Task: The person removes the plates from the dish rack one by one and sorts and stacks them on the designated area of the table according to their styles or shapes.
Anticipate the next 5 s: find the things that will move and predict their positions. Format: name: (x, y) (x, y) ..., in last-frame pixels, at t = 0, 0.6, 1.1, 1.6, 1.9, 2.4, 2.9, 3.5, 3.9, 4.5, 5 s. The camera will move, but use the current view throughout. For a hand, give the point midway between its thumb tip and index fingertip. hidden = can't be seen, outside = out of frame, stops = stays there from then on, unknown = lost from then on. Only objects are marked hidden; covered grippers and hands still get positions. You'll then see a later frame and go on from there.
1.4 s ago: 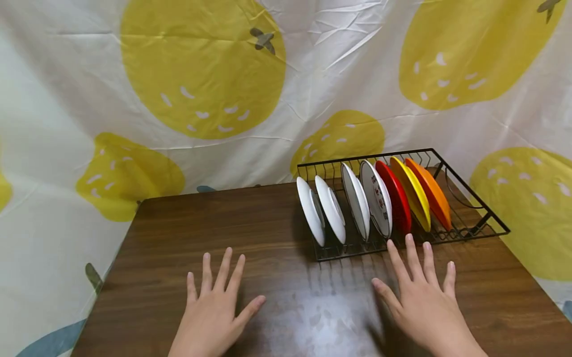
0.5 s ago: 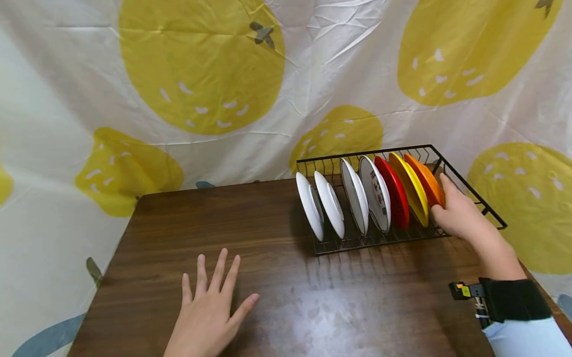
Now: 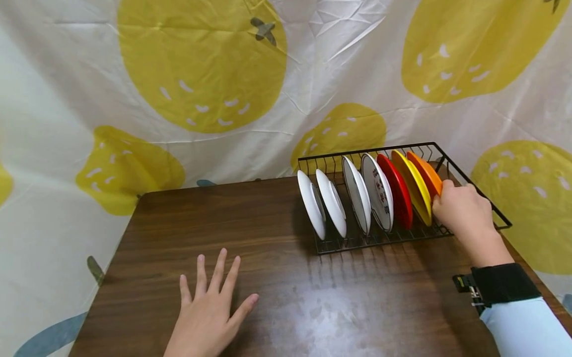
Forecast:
orange plate: (428, 179) (429, 180) (430, 178) (436, 170) (441, 157) (443, 132) (443, 120) (432, 126) (408, 134) (385, 146) (357, 160)
right hand: (427, 195) (429, 196) (431, 196) (439, 188) (446, 176) (446, 156) (448, 148) (432, 156) (406, 171) (386, 179) (364, 184)

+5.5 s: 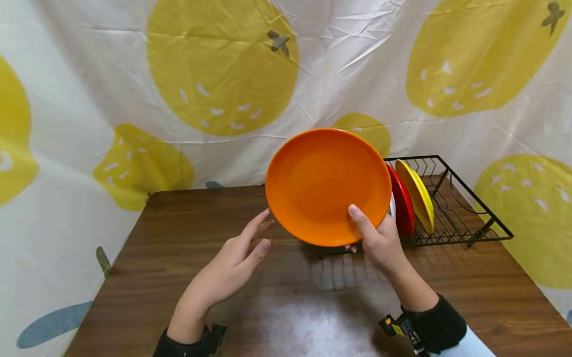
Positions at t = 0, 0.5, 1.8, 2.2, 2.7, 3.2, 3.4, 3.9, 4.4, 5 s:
orange plate: (328, 187) (320, 189) (312, 186) (312, 187) (313, 189) (317, 190) (316, 192) (314, 192) (310, 187) (247, 187)
left hand: (268, 222) (273, 206) (267, 203) (267, 202) (268, 204) (271, 206) (270, 205) (269, 210) (263, 208) (223, 207)
right hand: (341, 209) (333, 212) (324, 207) (325, 208) (328, 206) (330, 213) (329, 212) (327, 210) (330, 211) (374, 187)

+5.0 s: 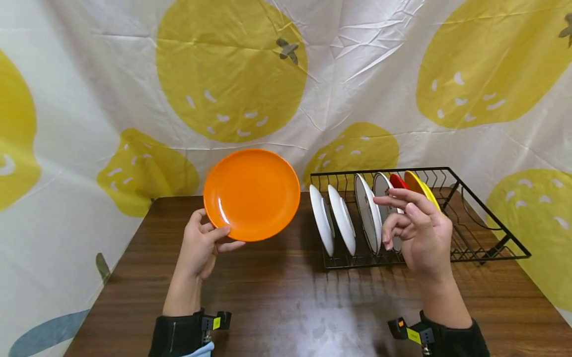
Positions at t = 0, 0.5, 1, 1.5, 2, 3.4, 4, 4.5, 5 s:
orange plate: (252, 195) (264, 228) (265, 235) (267, 235) (265, 238) (255, 237) stops
yellow plate: (420, 188) (420, 188) (420, 188) (420, 188) (423, 204) (435, 198) (461, 158) (435, 150) (380, 161)
left hand: (227, 215) (240, 235) (242, 240) (243, 241) (241, 239) (231, 233) (228, 214) (243, 202) (242, 200)
right hand: (384, 199) (417, 194) (429, 193) (428, 194) (423, 218) (440, 215) (448, 193) (426, 187) (390, 199)

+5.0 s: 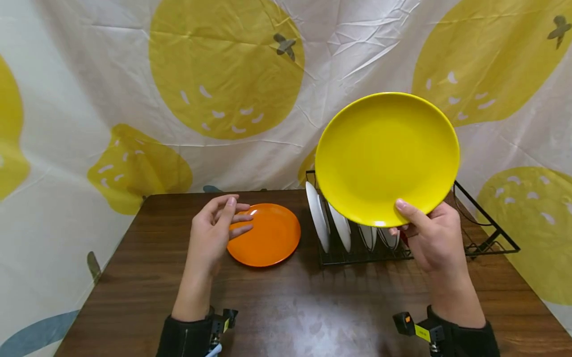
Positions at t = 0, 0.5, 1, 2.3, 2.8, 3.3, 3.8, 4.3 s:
yellow plate: (387, 160) (344, 184) (330, 201) (321, 210) (324, 212) (320, 214) (317, 214) (274, 190)
left hand: (239, 198) (253, 198) (263, 206) (257, 211) (259, 214) (257, 213) (255, 212) (222, 198)
right hand: (387, 196) (360, 214) (352, 225) (345, 232) (357, 231) (354, 233) (352, 233) (374, 210)

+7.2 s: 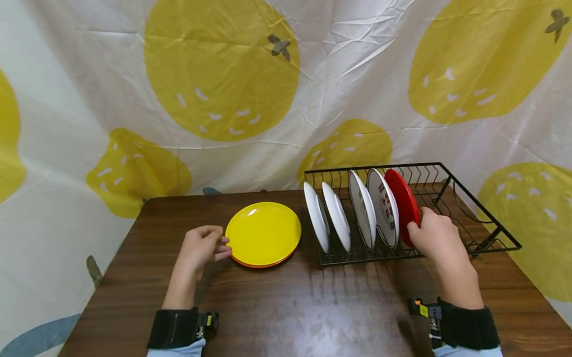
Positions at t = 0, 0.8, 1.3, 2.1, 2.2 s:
red plate: (404, 205) (405, 204) (416, 186) (447, 145) (437, 147)
left hand: (223, 225) (225, 211) (224, 209) (222, 204) (224, 204)
right hand: (403, 214) (406, 219) (419, 204) (437, 176) (434, 177)

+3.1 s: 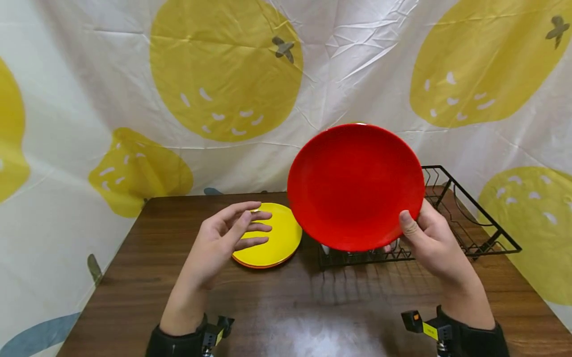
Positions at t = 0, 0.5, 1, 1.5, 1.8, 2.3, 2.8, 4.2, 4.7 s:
red plate: (356, 187) (324, 212) (323, 212) (324, 212) (324, 212) (322, 216) (316, 227) (307, 231) (289, 210)
left hand: (257, 208) (268, 212) (267, 214) (267, 214) (268, 215) (267, 221) (265, 223) (261, 222) (247, 213)
right hand: (380, 202) (356, 212) (355, 213) (355, 214) (355, 213) (353, 216) (347, 222) (337, 232) (337, 222)

